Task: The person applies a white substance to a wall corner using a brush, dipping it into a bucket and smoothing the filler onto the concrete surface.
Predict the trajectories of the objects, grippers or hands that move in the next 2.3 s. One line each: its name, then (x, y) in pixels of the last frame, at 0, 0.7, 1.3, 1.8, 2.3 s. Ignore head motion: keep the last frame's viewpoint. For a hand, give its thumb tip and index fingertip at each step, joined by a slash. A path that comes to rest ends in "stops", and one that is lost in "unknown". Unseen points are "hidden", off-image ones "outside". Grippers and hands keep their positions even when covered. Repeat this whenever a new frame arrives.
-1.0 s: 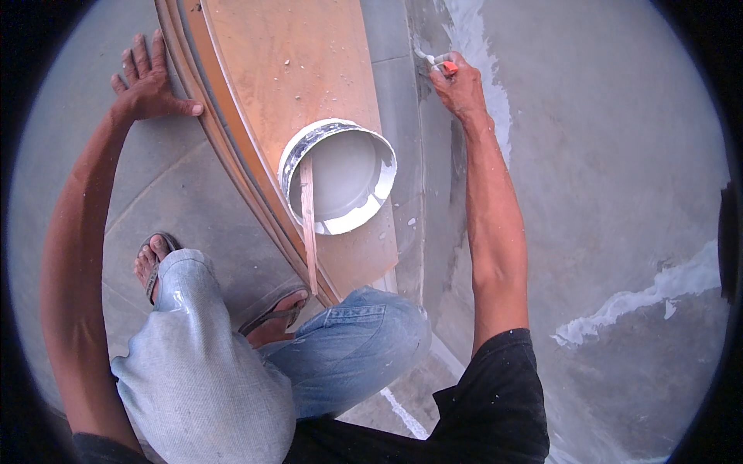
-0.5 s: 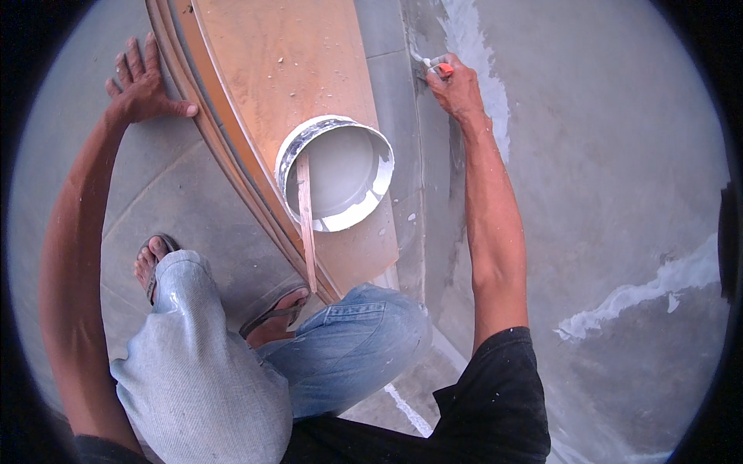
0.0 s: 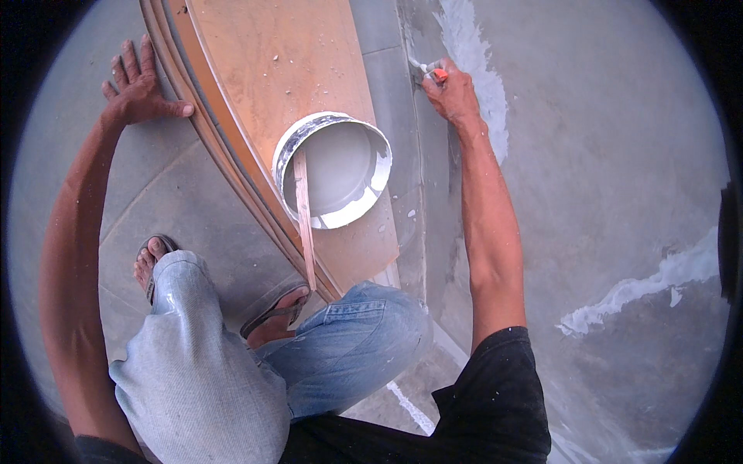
small paintbrush with orange handle: (430, 71) (431, 86) (429, 100) (428, 126) (429, 197)
left hand: (183, 107)/(149, 37) (178, 109)/(150, 40) (180, 111)/(146, 41) (177, 114)/(141, 45) (162, 104)/(131, 39)
right hand: (428, 80)/(437, 76) (429, 96)/(439, 91) (427, 112)/(436, 106) (424, 136)/(429, 129) (416, 200)/(428, 191)

